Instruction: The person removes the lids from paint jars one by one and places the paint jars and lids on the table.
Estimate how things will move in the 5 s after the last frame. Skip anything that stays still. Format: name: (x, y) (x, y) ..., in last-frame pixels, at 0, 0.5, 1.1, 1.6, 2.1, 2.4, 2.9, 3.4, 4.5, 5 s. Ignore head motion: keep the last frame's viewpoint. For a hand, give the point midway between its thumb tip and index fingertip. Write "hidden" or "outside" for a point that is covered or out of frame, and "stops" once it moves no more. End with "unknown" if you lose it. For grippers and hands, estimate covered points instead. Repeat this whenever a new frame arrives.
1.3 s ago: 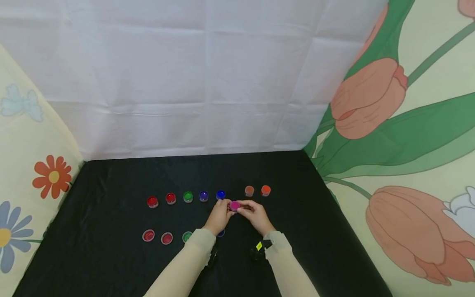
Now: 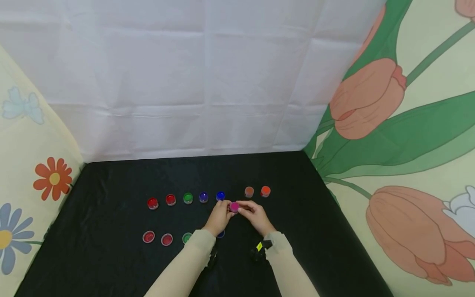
magenta paint jar: (235, 210) (235, 210) (235, 210) (235, 210) (234, 210) (234, 210) (234, 210) (234, 209) (237, 202) (238, 197)
magenta jar lid: (235, 206) (235, 206) (235, 206) (235, 206) (235, 206) (235, 206) (235, 206) (238, 203) (246, 219) (240, 230)
left hand: (242, 209) (243, 209) (242, 209) (243, 209) (242, 209) (243, 209) (242, 209) (242, 208) (245, 203) (244, 198)
right hand: (247, 206) (247, 207) (246, 206) (246, 207) (246, 207) (246, 207) (246, 206) (249, 204) (255, 220) (246, 230)

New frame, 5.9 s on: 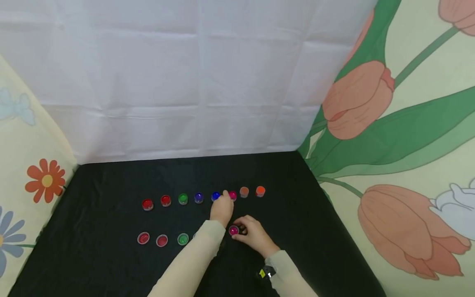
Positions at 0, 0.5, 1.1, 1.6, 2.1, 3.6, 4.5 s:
brown paint jar: (243, 195) (243, 195) (245, 194) (245, 197) (248, 205) stops
brown jar lid: (243, 191) (243, 191) (245, 190) (245, 193) (248, 200) (249, 204) (250, 204)
left hand: (240, 199) (248, 205) (253, 202) (253, 201) (253, 204) (256, 205) (258, 204)
right hand: (242, 231) (260, 212) (259, 194) (256, 196) (260, 202) (261, 208) (261, 208)

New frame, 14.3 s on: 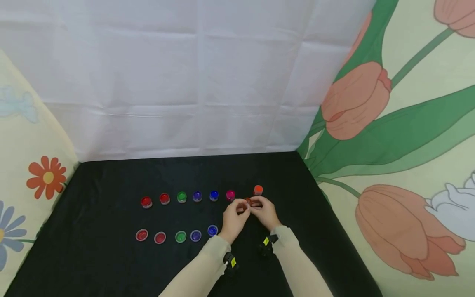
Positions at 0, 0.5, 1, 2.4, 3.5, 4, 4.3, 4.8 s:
brown jar lid: (243, 208) (251, 223) (255, 229) hidden (254, 230) stops
left hand: (258, 207) (263, 225) (263, 229) (264, 221) (268, 201) stops
right hand: (258, 204) (258, 200) (258, 199) (267, 198) (271, 192) (271, 192) (270, 192) (272, 198)

